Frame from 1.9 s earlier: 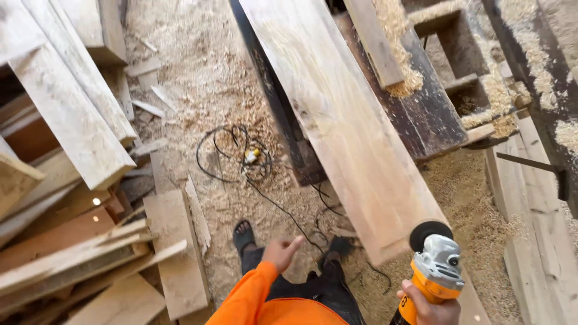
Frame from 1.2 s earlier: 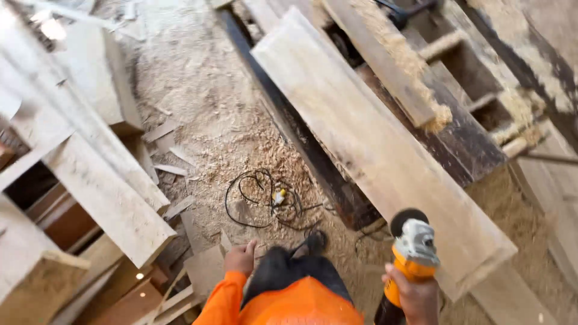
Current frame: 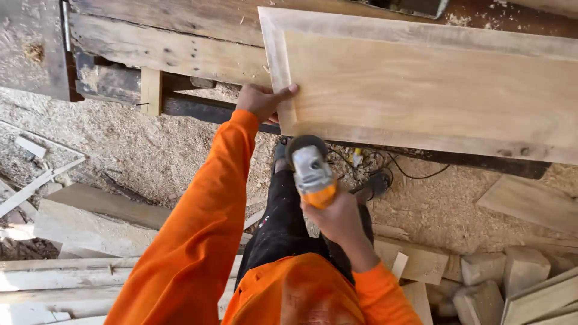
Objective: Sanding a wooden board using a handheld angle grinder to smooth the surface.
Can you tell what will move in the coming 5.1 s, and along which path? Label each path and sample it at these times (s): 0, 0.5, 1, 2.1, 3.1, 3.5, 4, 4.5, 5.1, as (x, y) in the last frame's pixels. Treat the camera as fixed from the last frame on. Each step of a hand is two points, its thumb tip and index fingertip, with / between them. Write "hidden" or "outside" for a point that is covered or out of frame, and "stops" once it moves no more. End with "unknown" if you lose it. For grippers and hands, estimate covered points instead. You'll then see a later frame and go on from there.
orange angle grinder: (316, 185) (342, 187) (370, 187) (436, 193) (358, 179) (505, 203) (398, 190) (498, 197) (464, 194)
left hand: (301, 91)/(287, 104) (298, 90)/(286, 107) (299, 90)/(286, 106) (294, 88)/(278, 103) (296, 88)/(279, 103) (297, 91)/(280, 105) (426, 105)/(399, 34) (430, 107)/(405, 36) (491, 115)/(466, 45)
right hand: (304, 206)/(322, 195) (317, 198)/(327, 199) (348, 194)/(359, 195) (414, 201)/(422, 198) (344, 194)/(357, 184) (476, 207)/(483, 202) (392, 206)/(402, 199) (482, 208)/(486, 203) (458, 212)/(463, 203)

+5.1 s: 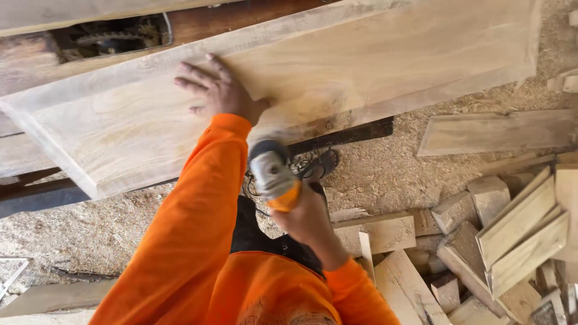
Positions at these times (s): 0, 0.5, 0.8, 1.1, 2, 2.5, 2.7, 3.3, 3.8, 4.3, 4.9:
orange angle grinder: (279, 188) (373, 163) (445, 151) (334, 170) (514, 139) (417, 148) (476, 135) (434, 148) (466, 136) outside (441, 141)
left hand: (277, 100)/(203, 52) (272, 105)/(208, 51) (282, 101)/(214, 51) (313, 95)/(240, 48) (311, 93)/(234, 53) stops
right hand: (276, 208)/(284, 196) (358, 181)/(367, 171) (410, 166)/(418, 164) (334, 189)/(342, 175) (485, 148)/(488, 144) (417, 166)/(422, 149) (467, 152)/(468, 144) (431, 166)/(431, 154) (460, 153)/(460, 140) (554, 126)/(556, 123) (441, 159)/(440, 146)

